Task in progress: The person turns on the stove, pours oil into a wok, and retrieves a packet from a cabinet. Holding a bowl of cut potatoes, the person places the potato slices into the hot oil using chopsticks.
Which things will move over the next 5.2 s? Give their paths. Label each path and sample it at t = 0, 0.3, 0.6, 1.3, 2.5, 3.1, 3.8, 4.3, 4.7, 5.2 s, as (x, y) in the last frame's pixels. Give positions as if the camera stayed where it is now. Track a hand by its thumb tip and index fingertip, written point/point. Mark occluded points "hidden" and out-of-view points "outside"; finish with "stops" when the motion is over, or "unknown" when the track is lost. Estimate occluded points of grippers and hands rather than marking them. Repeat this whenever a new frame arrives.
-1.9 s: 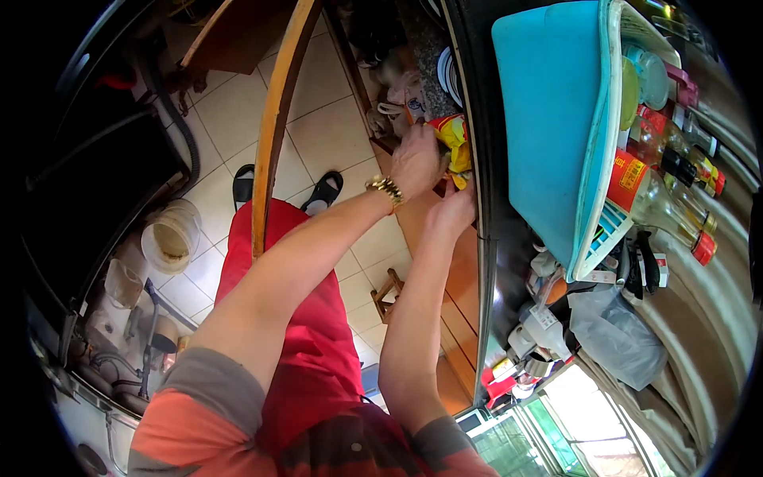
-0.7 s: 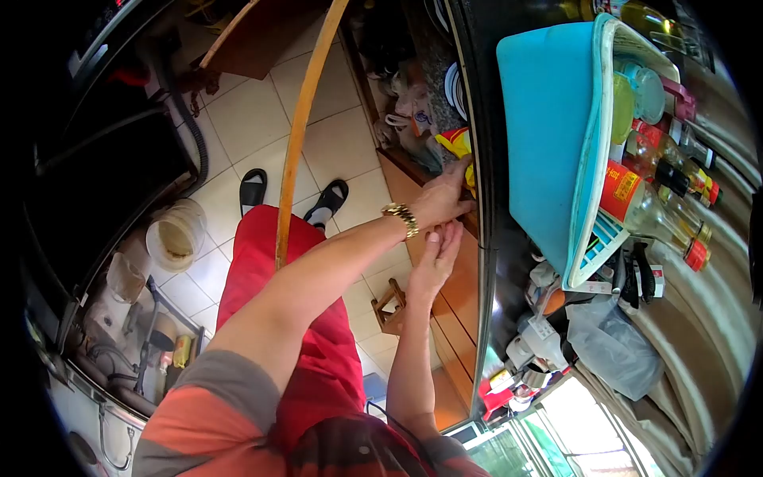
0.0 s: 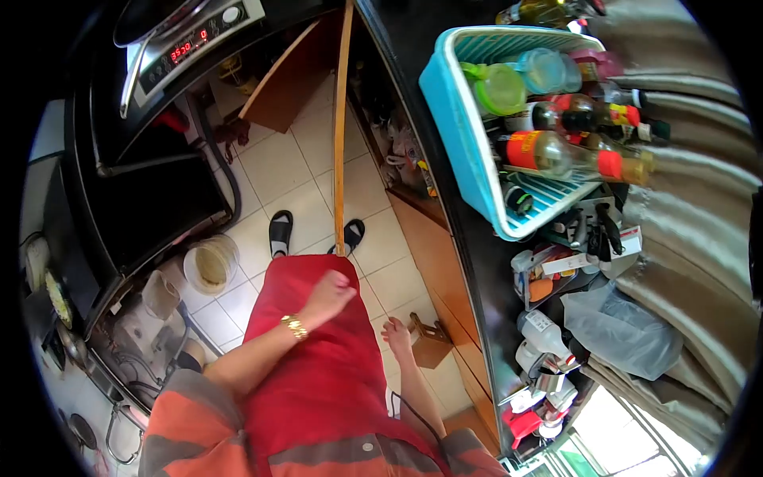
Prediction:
wooden cabinet door: (340, 125) (354, 126) (374, 144) (416, 187) hidden hidden hidden hidden hidden hidden
clear plastic bowl of cut potatoes: hidden hidden hidden (526, 399) (526, 399) (517, 423) (514, 443) (515, 449) (511, 452) (517, 450)
left hand: (353, 291)/(345, 277) (380, 252)/(363, 219) (430, 232)/(425, 201) (367, 256)/(369, 243) (523, 409)/(524, 394) (517, 426)/(524, 416) (526, 438)/(526, 433) (532, 442)/(533, 435) (531, 446)/(529, 441) (529, 447)/(529, 442)
right hand: (387, 322)/(388, 317) (415, 327)/(414, 320) (430, 338)/(427, 331) (353, 397)/(351, 389) (369, 439)/(367, 433) (491, 449)/(491, 441) (518, 450)/(521, 441) (519, 458)/(524, 449) stops

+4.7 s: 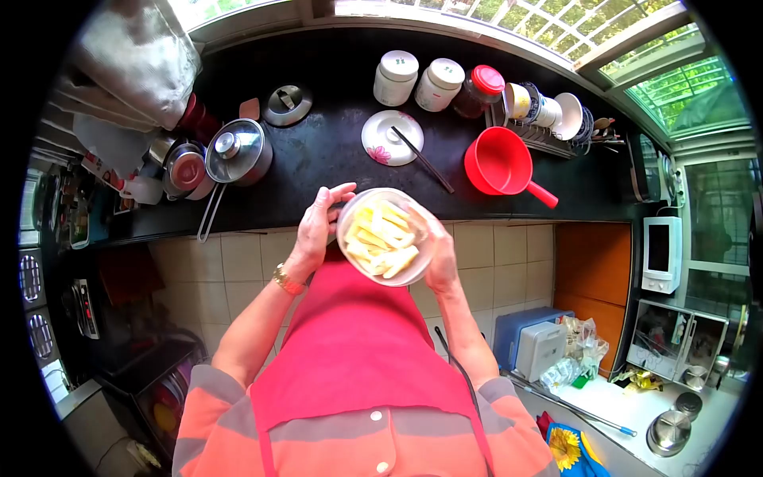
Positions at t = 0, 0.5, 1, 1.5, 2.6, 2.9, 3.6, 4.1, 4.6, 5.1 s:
clear plastic bowl of cut potatoes: (385, 236) (387, 218) (382, 237) (392, 252) (388, 251) (396, 248) (388, 249) (390, 247) (384, 246) (390, 237)
left hand: (324, 189)/(351, 185) (341, 193)/(366, 184) (337, 199)/(352, 186) (320, 210)/(336, 203) (340, 223)/(356, 223) (335, 222)/(351, 221) (333, 215)/(349, 214) (327, 211)/(338, 200) (333, 215)/(341, 204) (332, 220)/(343, 210)
right hand: (430, 223)/(407, 204) (432, 215)/(421, 193) (434, 222)/(413, 205) (443, 238)/(421, 218) (429, 239)/(414, 227) (442, 235)/(421, 219) (440, 233)/(414, 221) (437, 235)/(415, 219) (433, 232)/(413, 216) (435, 221)/(416, 207)

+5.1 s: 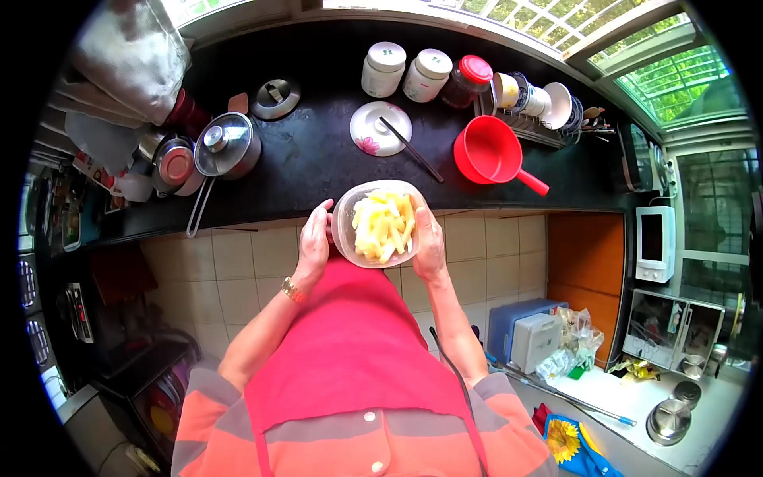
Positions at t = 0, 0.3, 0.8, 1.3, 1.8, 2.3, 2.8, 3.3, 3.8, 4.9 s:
clear plastic bowl of cut potatoes: (379, 224) (379, 227) (386, 227) (380, 228) (372, 228) (367, 229) (366, 226) (366, 223) (364, 228) (354, 217)
left hand: (320, 209)/(331, 200) (321, 213)/(332, 201) (325, 218)/(338, 212) (321, 216)/(335, 212) (314, 218)/(327, 213) (314, 216)/(327, 210) (316, 215)/(328, 210) (315, 218)/(328, 217) (310, 214)/(323, 210) (306, 203)/(312, 186)
right hand: (424, 206)/(405, 194) (431, 205)/(401, 192) (436, 211)/(407, 198) (429, 211)/(404, 199) (419, 210)/(398, 200) (407, 209)/(390, 201) (412, 204)/(390, 197) (410, 201)/(388, 193) (406, 201)/(382, 192) (399, 200)/(382, 188)

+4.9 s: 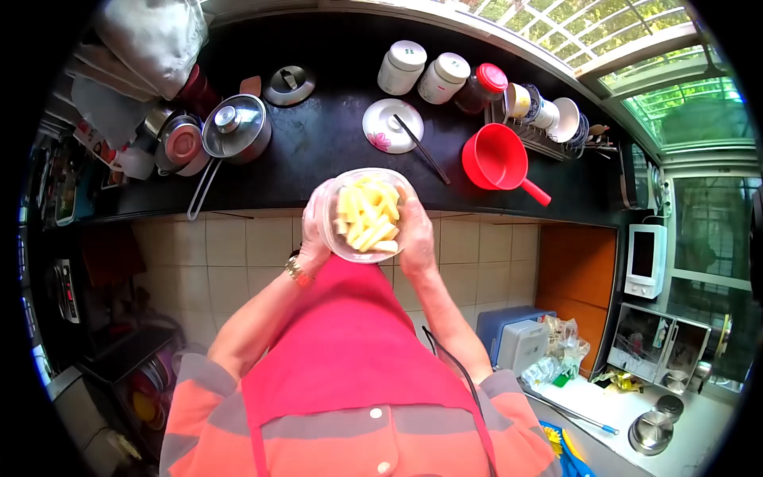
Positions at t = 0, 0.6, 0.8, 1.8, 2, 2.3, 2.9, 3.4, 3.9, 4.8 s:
clear plastic bowl of cut potatoes: (368, 215) (373, 212) (384, 209) (380, 216) (375, 217) (373, 217) (372, 218) (371, 221) (369, 224) (333, 218)
left hand: (321, 197)/(327, 180) (337, 204)/(342, 187) (329, 200)/(341, 193) (324, 213)/(337, 210) (323, 209)/(335, 203) (320, 213)/(334, 210) (321, 216)/(333, 210) (319, 223)/(330, 215) (300, 207)/(312, 204) (267, 196)/(279, 187)
right hand: (415, 202)/(398, 189) (421, 199)/(407, 181) (429, 200)/(413, 185) (423, 203)/(405, 192) (422, 198)/(399, 189) (417, 201)/(399, 191) (420, 201)/(397, 192) (419, 202)/(393, 192) (419, 199)/(388, 191) (378, 200)/(361, 186)

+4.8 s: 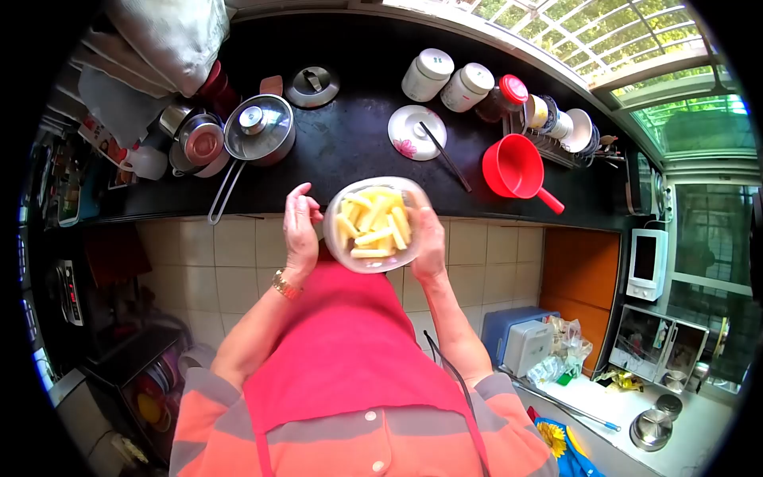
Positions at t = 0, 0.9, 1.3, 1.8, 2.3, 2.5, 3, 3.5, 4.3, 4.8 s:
clear plastic bowl of cut potatoes: (376, 224) (364, 225) (390, 222) (441, 227) (444, 230) (445, 228) (429, 226) (432, 231) (440, 248) (441, 245)
left hand: (303, 200)/(313, 190) (300, 197)/(310, 191) (338, 207)/(344, 201) (389, 216)/(392, 208) (393, 217)/(396, 210) (383, 215)/(389, 212) (371, 208)/(376, 205) (376, 220)/(380, 216) (376, 227)/(380, 224) (360, 220)/(368, 216)
right hand: (422, 209)/(402, 193) (415, 209)/(388, 193) (437, 206)/(417, 195) (486, 208)/(461, 199) (487, 210)/(463, 203) (487, 211)/(463, 201) (470, 214)/(455, 201) (477, 222)/(457, 210) (482, 228)/(454, 217) (484, 232)/(460, 218)

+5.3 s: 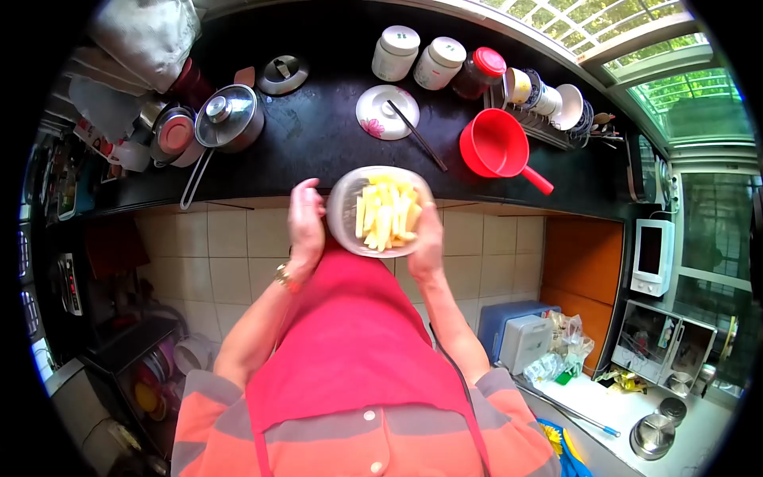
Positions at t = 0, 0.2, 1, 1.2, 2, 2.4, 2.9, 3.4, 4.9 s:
clear plastic bowl of cut potatoes: (380, 212) (384, 211) (381, 209) (380, 213) (387, 213) (397, 207) (398, 206) (366, 221) (126, 377)
pair of dark chopsticks: (417, 135) (417, 135) (417, 135) (417, 135) (417, 135) (417, 135) (417, 135) (413, 129) (148, 387)
left hand: (306, 190)/(317, 185) (302, 186)/(310, 177) (320, 210)/(328, 203) (322, 211)/(329, 204) (323, 218)/(331, 213) (325, 211)/(341, 207) (357, 202)/(376, 197) (335, 231)/(347, 214) (130, 399)/(130, 376)
right hand: (435, 201)/(407, 182) (435, 199)/(410, 183) (429, 194)/(411, 183) (425, 194)/(408, 184) (435, 199)/(411, 187) (444, 196)/(423, 182) (439, 191)/(419, 180) (429, 154)/(437, 145) (141, 352)/(141, 351)

